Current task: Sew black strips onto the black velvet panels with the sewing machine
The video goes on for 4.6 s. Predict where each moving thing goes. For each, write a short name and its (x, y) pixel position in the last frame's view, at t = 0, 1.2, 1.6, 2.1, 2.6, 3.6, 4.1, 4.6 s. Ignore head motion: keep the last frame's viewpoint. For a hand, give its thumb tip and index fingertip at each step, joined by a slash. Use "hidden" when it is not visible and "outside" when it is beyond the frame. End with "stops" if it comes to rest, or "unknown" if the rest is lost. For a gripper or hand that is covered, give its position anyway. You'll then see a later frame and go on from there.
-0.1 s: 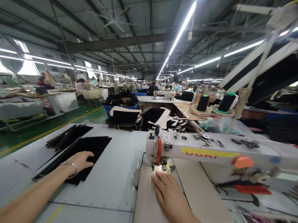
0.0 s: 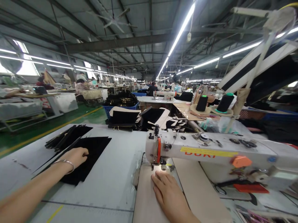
black velvet panel with zipper edge: (85, 158) hidden (139, 201) (142, 195) (142, 194) (136, 209) (137, 200) (137, 185)
beige rounded panel: (151, 198) (152, 211) (164, 218) (164, 216) (164, 217) (164, 218) (164, 212) (162, 200)
right hand: (157, 188)/(151, 178) (156, 187)/(153, 177) (157, 186)/(153, 174) (153, 189)/(154, 172) (155, 190)/(153, 175) outside unknown

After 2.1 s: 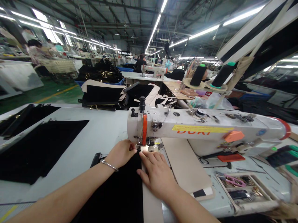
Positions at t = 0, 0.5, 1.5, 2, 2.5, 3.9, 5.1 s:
black velvet panel with zipper edge: (116, 193) (116, 193) (108, 213) (107, 205) (108, 182) (115, 138) (115, 127)
beige rounded panel: (150, 195) (150, 194) (151, 198) (150, 193) (148, 181) (147, 152) (147, 144)
left hand: (136, 149)/(135, 151) (134, 165)/(140, 156) outside (132, 211)/(146, 188) (134, 182)/(145, 167) (129, 163)/(140, 162) (131, 150)/(141, 150)
right hand: (139, 171)/(140, 153) (140, 171)/(139, 156) outside unknown

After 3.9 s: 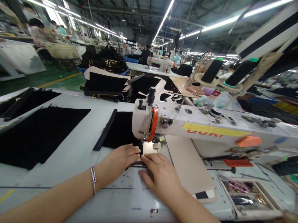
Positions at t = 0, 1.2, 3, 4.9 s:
black velvet panel with zipper edge: (119, 131) (118, 122) (117, 66) (129, 84)
beige rounded panel: (150, 149) (149, 140) (134, 55) (135, 75)
beige rounded panel: (189, 166) (189, 166) (189, 166) (140, 200)
left hand: (130, 158)/(141, 158) (133, 144)/(143, 146) (112, 76)/(111, 80) (138, 173)/(144, 160)
right hand: (143, 172)/(140, 158) (141, 162)/(141, 148) (145, 163)/(142, 150) unknown

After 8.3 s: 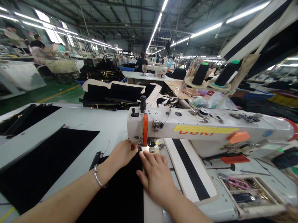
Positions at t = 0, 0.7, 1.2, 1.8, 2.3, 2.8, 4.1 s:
black velvet panel with zipper edge: (119, 195) (115, 195) (113, 193) (111, 197) (109, 191) (110, 177) (117, 137)
beige rounded panel: (153, 198) (151, 198) (151, 188) (152, 192) (151, 191) (149, 180) (148, 152)
left hand: (136, 147)/(136, 151) (134, 162)/(141, 156) outside outside (132, 217)/(149, 197) (131, 205)/(145, 188) (129, 163)/(140, 163)
right hand: (138, 172)/(139, 153) (139, 171)/(139, 156) outside/(141, 219) outside unknown

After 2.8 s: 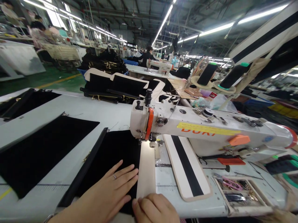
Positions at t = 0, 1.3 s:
black velvet panel with zipper edge: (109, 167) (118, 130)
beige rounded panel: (147, 173) (147, 147)
left hand: (128, 195)/(143, 180) (128, 156)/(139, 157)
right hand: (142, 204)/(135, 200) (140, 168)/(138, 155)

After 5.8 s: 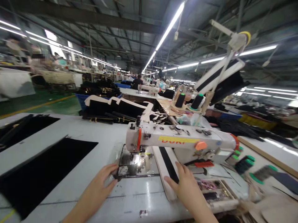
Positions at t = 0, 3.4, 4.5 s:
black velvet panel with zipper edge: (47, 173) hidden (115, 190)
beige rounded panel with black stripe: hidden (131, 195) (142, 197)

